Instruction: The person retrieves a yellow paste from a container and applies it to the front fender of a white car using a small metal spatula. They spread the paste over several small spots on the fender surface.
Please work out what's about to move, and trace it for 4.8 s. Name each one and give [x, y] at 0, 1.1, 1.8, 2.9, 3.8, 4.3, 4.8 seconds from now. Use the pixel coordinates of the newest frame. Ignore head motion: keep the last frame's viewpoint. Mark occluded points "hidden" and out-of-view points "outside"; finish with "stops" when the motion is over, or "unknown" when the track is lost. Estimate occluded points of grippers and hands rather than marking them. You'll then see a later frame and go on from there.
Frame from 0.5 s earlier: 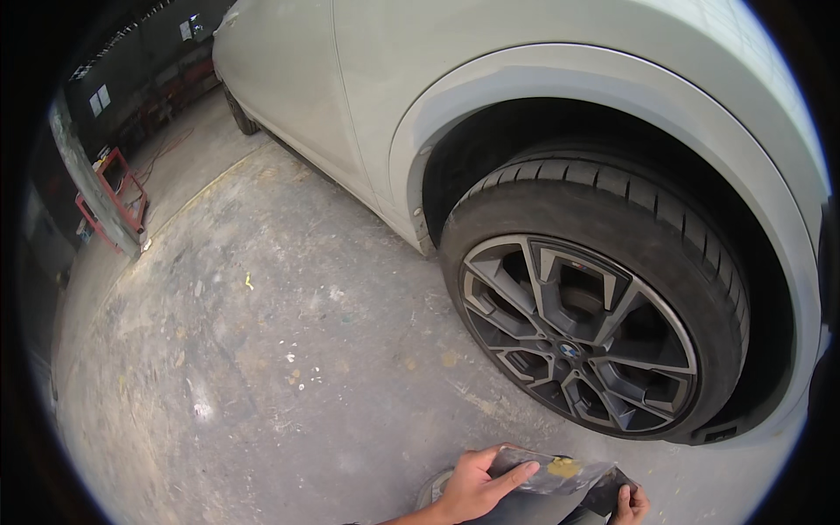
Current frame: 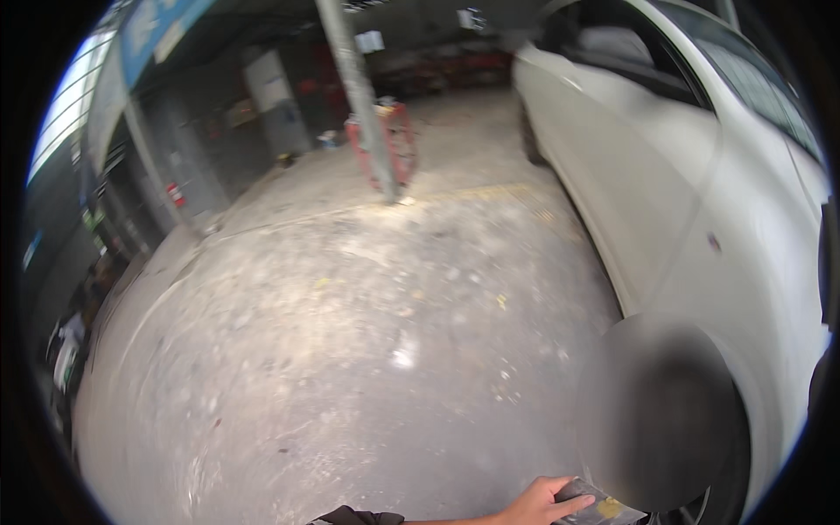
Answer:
metal putty plate with yellow paste: [600, 507] hidden hidden hidden [49, 373] [50, 364] [52, 356]

